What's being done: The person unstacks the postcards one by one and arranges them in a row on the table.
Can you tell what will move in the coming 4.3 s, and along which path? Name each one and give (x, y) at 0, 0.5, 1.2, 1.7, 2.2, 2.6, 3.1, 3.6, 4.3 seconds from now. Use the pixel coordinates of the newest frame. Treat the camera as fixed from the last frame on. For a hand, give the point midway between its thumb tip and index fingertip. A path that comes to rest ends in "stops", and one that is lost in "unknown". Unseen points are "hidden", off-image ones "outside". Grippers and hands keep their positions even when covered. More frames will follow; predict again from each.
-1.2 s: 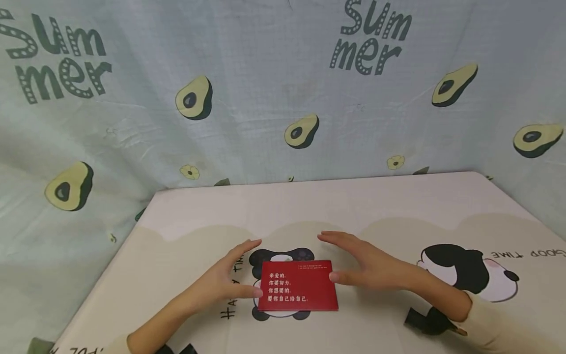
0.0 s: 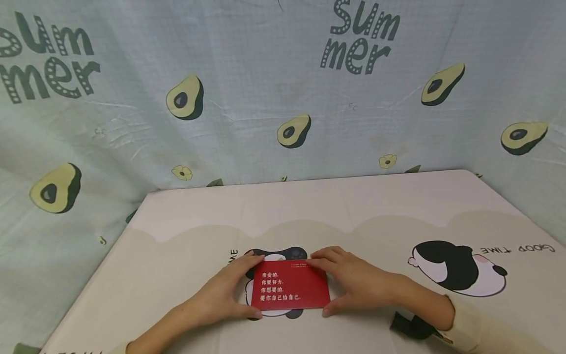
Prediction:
red postcard with four lines of small white text: (290, 284) (290, 283) (287, 269) (274, 248) (258, 228) (247, 216) (236, 207) (226, 201) (217, 200)
left hand: (260, 284) (259, 282) (258, 273) (246, 249) (235, 229) (225, 216) (218, 206) (211, 200) (202, 199)
right hand: (309, 287) (309, 286) (306, 271) (295, 252) (281, 234) (270, 221) (257, 209) (243, 204) (233, 204)

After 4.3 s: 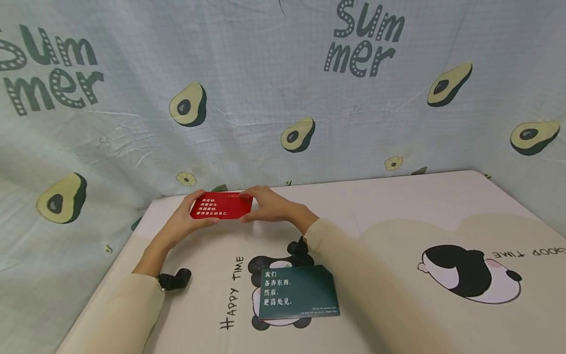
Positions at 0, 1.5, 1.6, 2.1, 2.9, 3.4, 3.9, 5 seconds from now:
red postcard with four lines of small white text: (222, 206) (218, 217) stops
left hand: (207, 205) (204, 217) (204, 217) (205, 217) (203, 217) (203, 214) (212, 205) (259, 253)
right hand: (237, 209) (229, 221) stops

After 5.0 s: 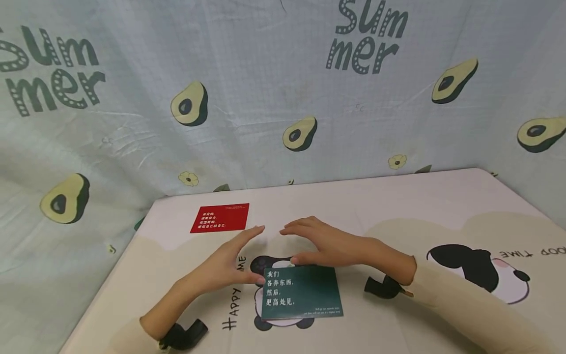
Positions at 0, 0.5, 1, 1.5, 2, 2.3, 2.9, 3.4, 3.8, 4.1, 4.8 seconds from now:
green postcard with four lines of small white text: (302, 291) (302, 291) (301, 292) (301, 290) (299, 290) (299, 288) (290, 263) (289, 242) (287, 230) (286, 222) (283, 212)
left hand: (261, 253) (274, 286) (273, 291) (273, 293) (276, 294) (275, 291) (261, 267) (263, 249) (260, 234) (260, 227) (259, 217)
right hand: (280, 249) (304, 279) (310, 292) (311, 293) (310, 294) (311, 293) (312, 272) (309, 248) (307, 236) (306, 228) (300, 217)

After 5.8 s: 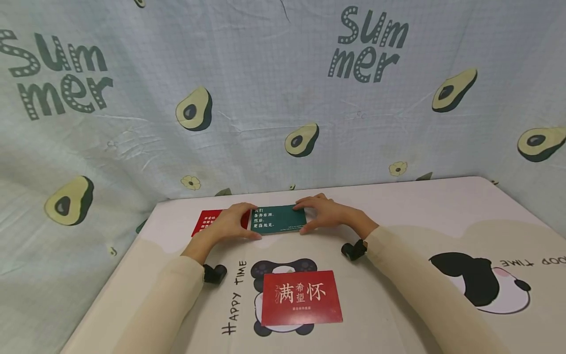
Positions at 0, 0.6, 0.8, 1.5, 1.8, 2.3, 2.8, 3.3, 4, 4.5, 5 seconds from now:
left hand: (255, 222) (255, 222) (255, 222) (255, 222) (254, 222) (254, 222) (255, 221) (255, 221) (270, 261) (278, 285) (278, 289)

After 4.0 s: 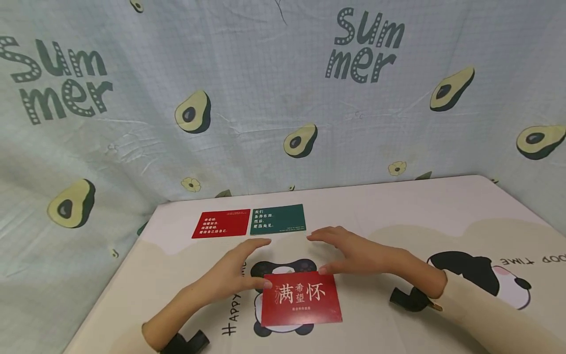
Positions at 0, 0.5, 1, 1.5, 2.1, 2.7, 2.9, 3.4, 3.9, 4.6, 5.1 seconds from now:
red postcard with large white characters 满怀希望: (301, 298) (301, 298) (301, 296) (301, 297) (301, 296) (302, 295) (302, 295) (302, 294) (301, 293) (303, 262) (309, 246)
left hand: (268, 262) (275, 285) (276, 290) (276, 294) (278, 296) (279, 296) (279, 296) (279, 294) (278, 293) (275, 264) (281, 248)
right hand: (310, 256) (313, 276) (315, 290) (314, 299) (312, 300) (313, 298) (312, 298) (313, 298) (313, 297) (321, 266) (327, 253)

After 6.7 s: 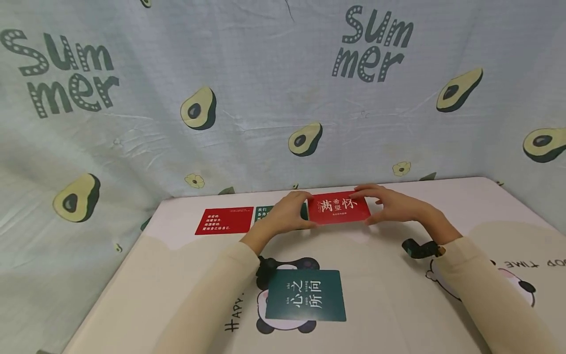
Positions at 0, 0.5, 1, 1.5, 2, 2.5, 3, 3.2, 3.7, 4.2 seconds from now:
left hand: (312, 212) (313, 214) (313, 216) (312, 216) (312, 216) (313, 217) (312, 215) (309, 211) (293, 222) (290, 258)
right hand: (353, 211) (351, 213) (350, 216) (349, 216) (349, 216) (350, 215) (350, 214) (351, 212) (356, 222) (340, 249)

